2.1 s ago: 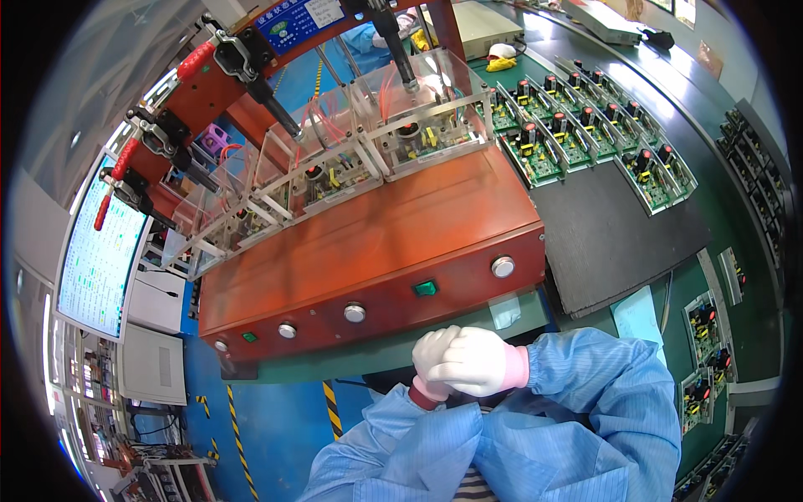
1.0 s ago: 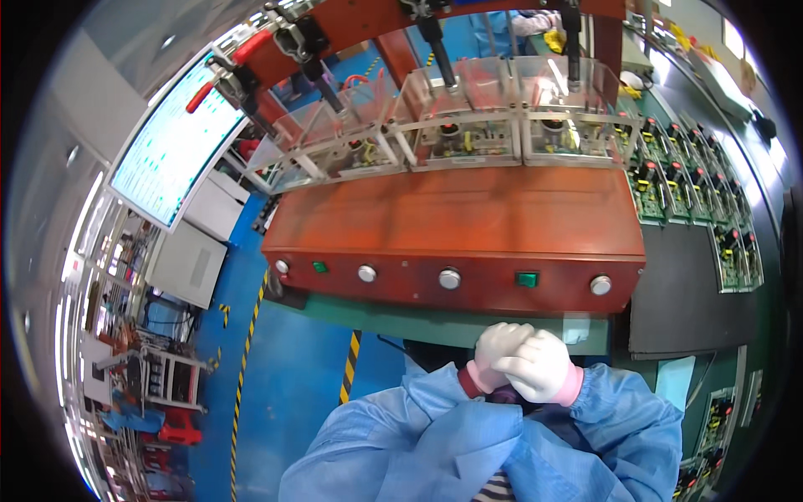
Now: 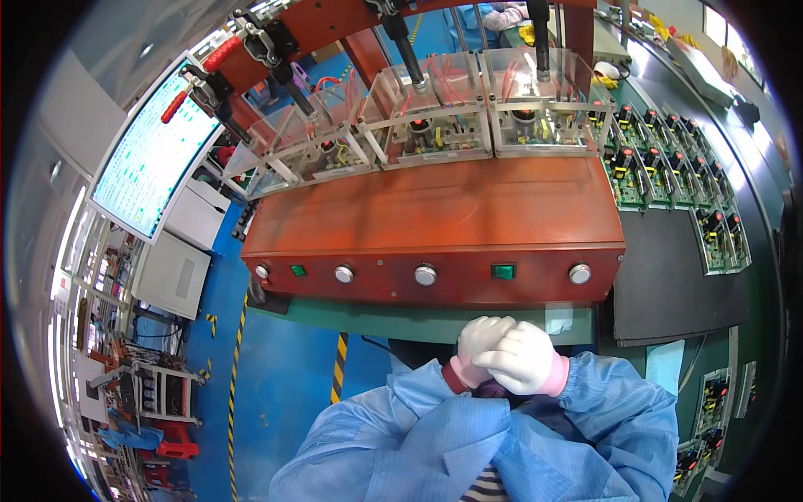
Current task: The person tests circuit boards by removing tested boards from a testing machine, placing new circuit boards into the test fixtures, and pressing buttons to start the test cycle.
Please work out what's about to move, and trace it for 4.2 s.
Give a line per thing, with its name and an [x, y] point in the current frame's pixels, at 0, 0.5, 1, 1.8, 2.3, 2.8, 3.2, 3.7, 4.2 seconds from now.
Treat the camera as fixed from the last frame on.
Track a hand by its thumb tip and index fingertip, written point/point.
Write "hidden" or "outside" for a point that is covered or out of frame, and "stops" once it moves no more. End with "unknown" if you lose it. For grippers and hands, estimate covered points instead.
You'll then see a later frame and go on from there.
left hand: [520, 344]/[514, 333] [518, 343]/[515, 326] [517, 344]/[510, 333] [492, 370]/[494, 363] [498, 355]/[499, 351] [509, 331]/[499, 322] [506, 332]/[492, 318] [518, 345]/[501, 337] [521, 345]/[515, 337]
right hand: [490, 363]/[475, 358] [488, 365]/[477, 359] [482, 370]/[479, 365] [464, 365]/[471, 361] [466, 368]/[472, 364] [502, 322]/[494, 328] [503, 301]/[487, 313] [513, 322]/[498, 329] [507, 342]/[500, 335]

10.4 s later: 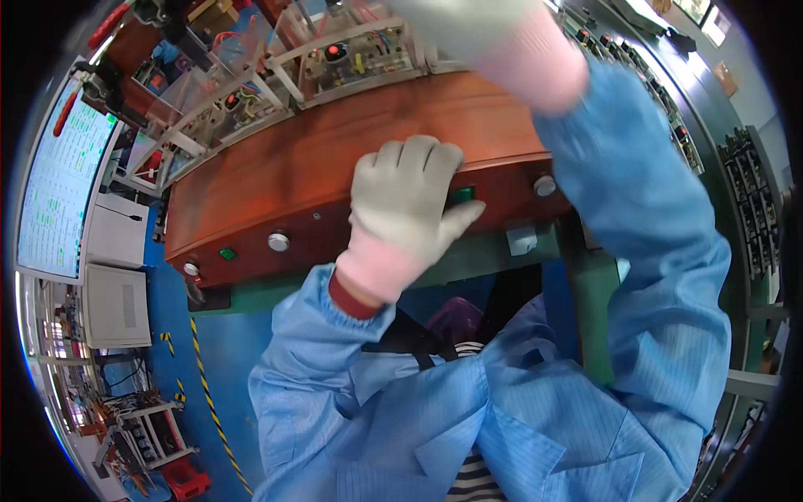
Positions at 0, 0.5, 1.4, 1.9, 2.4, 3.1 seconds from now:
green circuit board with metal frame: [358, 60] [358, 60] [393, 121] [587, 234] [673, 315] [668, 320]
left hand: [475, 200]/[463, 170] [483, 184]/[465, 150] [437, 198]/[400, 173] [509, 336]/[500, 318] [524, 341]/[519, 329] [499, 333]/[495, 322]

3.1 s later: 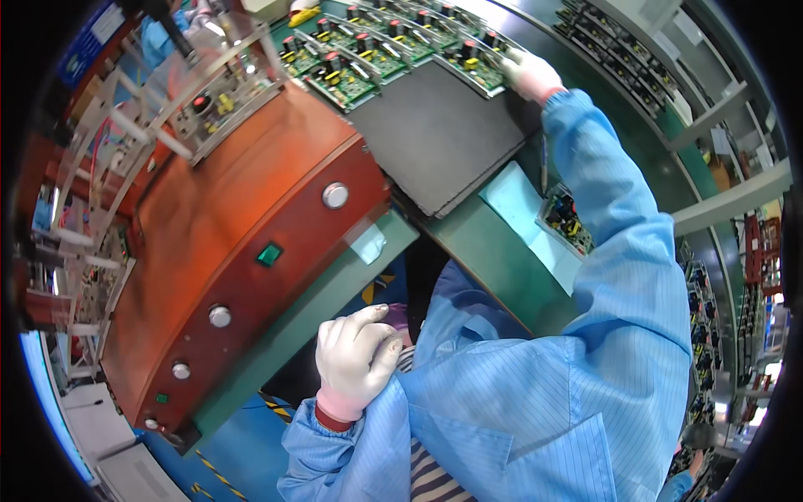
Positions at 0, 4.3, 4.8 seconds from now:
green circuit board with metal frame: [502, 54] [146, 186] [146, 186]
left hand: [400, 340]/[391, 332] [205, 241]/[182, 205] [204, 238]/[181, 203]

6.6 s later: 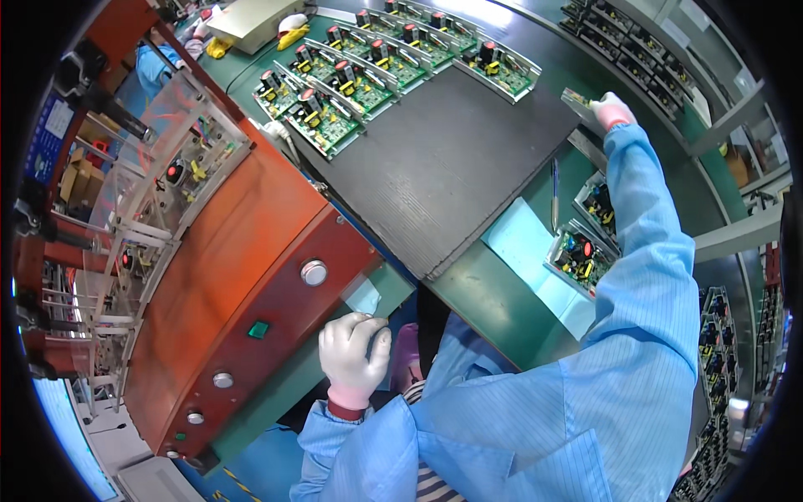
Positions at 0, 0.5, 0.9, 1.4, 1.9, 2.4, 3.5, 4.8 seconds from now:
green circuit board with metal frame: [581, 108] [501, 127] [484, 120] [478, 86] stops
left hand: [387, 333]/[381, 321] [388, 325]/[383, 313] [393, 328]/[388, 315] [392, 320]/[385, 310] [398, 294]/[382, 298] [401, 295]/[383, 300] [396, 312]/[374, 317] [394, 310]/[377, 316]
right hand: [593, 97]/[606, 99] [510, 96]/[494, 73] [498, 104]/[504, 103] [364, 125]/[356, 106] [339, 407]/[329, 402] [346, 401]/[336, 396] [338, 403]/[340, 399] [338, 410]/[337, 407]

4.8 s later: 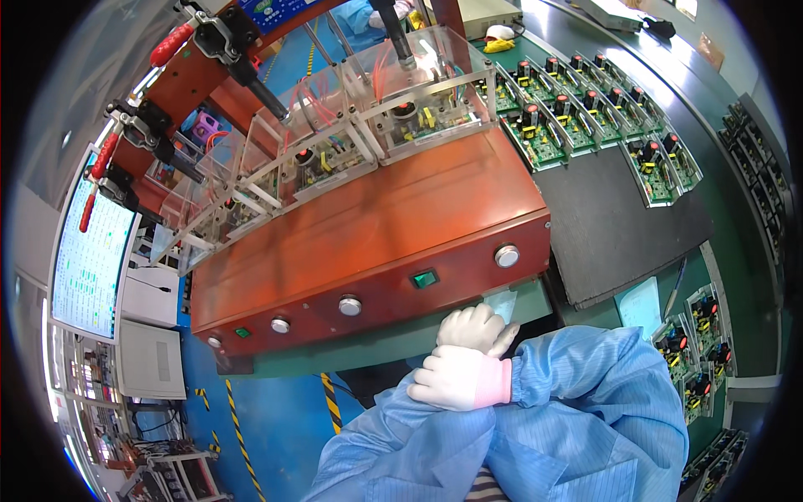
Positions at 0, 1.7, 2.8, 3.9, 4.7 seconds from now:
left hand: [511, 328]/[492, 326] [513, 327]/[491, 326] [506, 328]/[488, 326] [524, 315]/[506, 318] [522, 313]/[507, 316]

